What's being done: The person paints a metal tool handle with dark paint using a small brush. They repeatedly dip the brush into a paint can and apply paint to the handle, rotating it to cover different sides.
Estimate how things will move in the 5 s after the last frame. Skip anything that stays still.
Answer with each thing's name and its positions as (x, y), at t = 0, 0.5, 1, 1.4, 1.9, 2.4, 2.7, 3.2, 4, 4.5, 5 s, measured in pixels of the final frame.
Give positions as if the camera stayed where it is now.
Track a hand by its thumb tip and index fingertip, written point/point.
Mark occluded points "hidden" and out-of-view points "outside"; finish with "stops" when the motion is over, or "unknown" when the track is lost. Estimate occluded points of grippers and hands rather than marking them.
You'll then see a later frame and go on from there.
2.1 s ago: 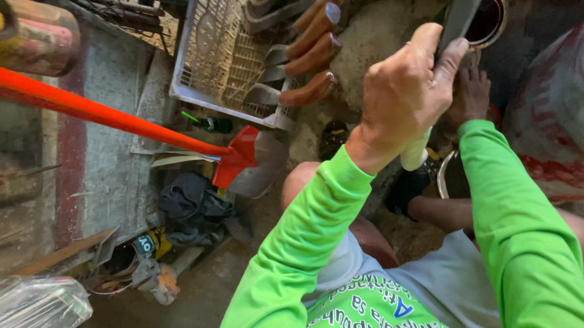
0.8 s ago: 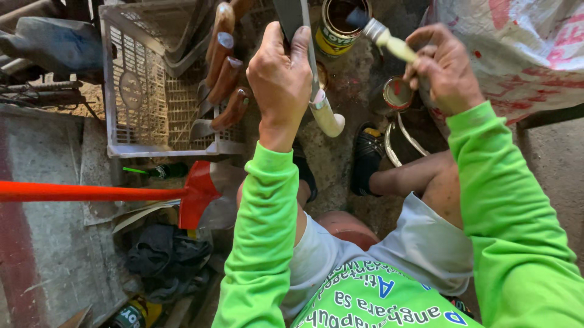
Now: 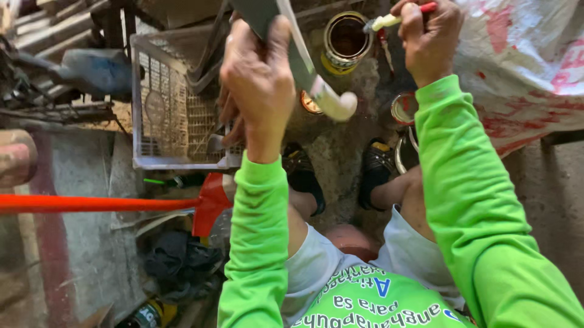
large curved knife with wooden handle: (287, 32) outside outside outside outside outside outside outside outside outside outside
small paintbrush with cream and red handle: (392, 19) (434, 2) (442, 7) (428, 12) (398, 23) (361, 25) (357, 30) (350, 27) (370, 10) (374, 10) (359, 34)
left hand: (281, 18)/(275, 34) outside outside outside outside outside outside outside outside outside outside
right hand: outside/(399, 17) outside/(444, 0) (468, 2)/(452, 2) (455, 0)/(440, 6) (411, 11)/(405, 12) (365, 16)/(367, 13) (353, 30)/(358, 28) (352, 8)/(355, 12) outside outside (363, 16)/(364, 21)

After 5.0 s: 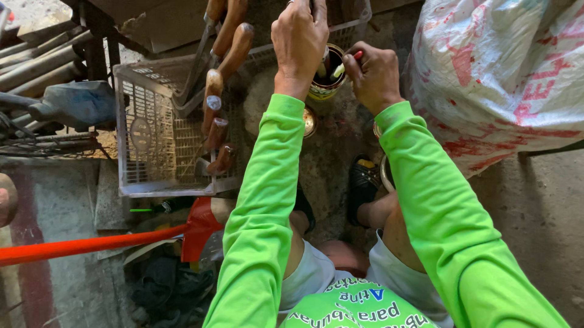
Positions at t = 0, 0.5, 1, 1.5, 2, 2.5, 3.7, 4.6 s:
large curved knife with wooden handle: (312, 7) (323, 51) (325, 51) (312, 8) (315, 6) (313, 2) (329, 8) outside
small paintbrush with cream and red handle: (342, 67) (339, 74) (339, 64) (343, 57) (350, 51) (358, 51) (346, 53) (354, 46)
left hand: outside/(312, 5) (320, 0)/(312, 10) outside/(314, 10) outside/(312, 9) outside/(315, 5) outside outside outside
right hand: (345, 52)/(347, 56) (340, 66)/(342, 65) (345, 52)/(342, 56) (354, 48)/(351, 51) (365, 43)/(359, 47) (372, 39)/(367, 41) (356, 44)/(352, 46) (366, 35)/(360, 36)

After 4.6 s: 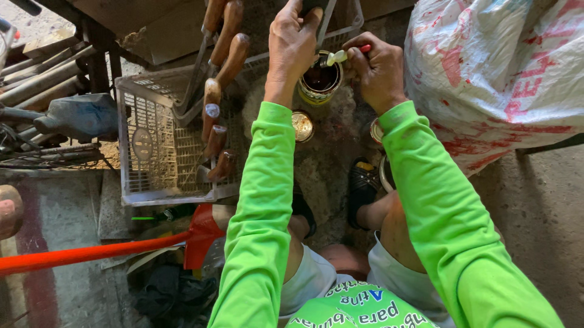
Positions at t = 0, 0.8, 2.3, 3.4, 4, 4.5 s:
large curved knife with wooden handle: (322, 11) (329, 12) (338, 14) (342, 10) (318, 14) (297, 21)
small paintbrush with cream and red handle: (340, 56) (340, 65) (338, 63) (342, 63) (336, 74) (332, 64)
left hand: (318, 6)/outside outside (325, 12)/outside (344, 39)/outside (331, 38)/outside (310, 40)/outside
right hand: (351, 46)/(346, 47) (347, 53)/(344, 57) (347, 54)/(342, 56) (353, 51)/(347, 53) (338, 64)/(341, 64) (336, 54)/(335, 55)

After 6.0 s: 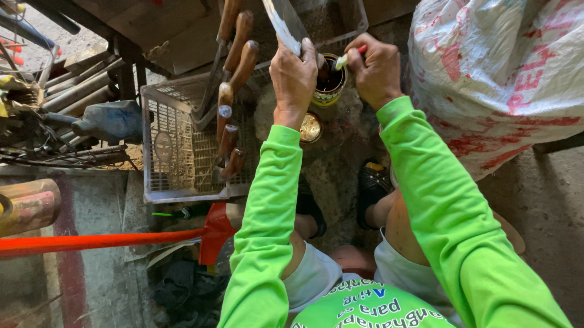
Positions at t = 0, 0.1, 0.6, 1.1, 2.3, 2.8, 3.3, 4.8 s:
large curved knife with wooden handle: (288, 23) (287, 20) (284, 20) (283, 25) (280, 24) (281, 20) (277, 19) (265, 14)
small paintbrush with cream and red handle: (343, 60) (339, 63) (352, 61) (342, 76) (342, 66) (349, 52) (352, 51) (346, 65)
left hand: (307, 36)/(298, 35) (307, 36)/(301, 37) (300, 36)/(301, 44) (302, 42)/(297, 40) (299, 39)/(295, 32) (301, 39)/(297, 29) (293, 38)/(285, 27) (284, 35)/(274, 24)
right hand: (350, 47)/(349, 51) (345, 49)/(345, 52) (360, 45)/(358, 50) (343, 67)/(345, 65) (349, 56)/(347, 59) (361, 42)/(356, 46) (364, 39)/(358, 44) (353, 47)/(350, 53)

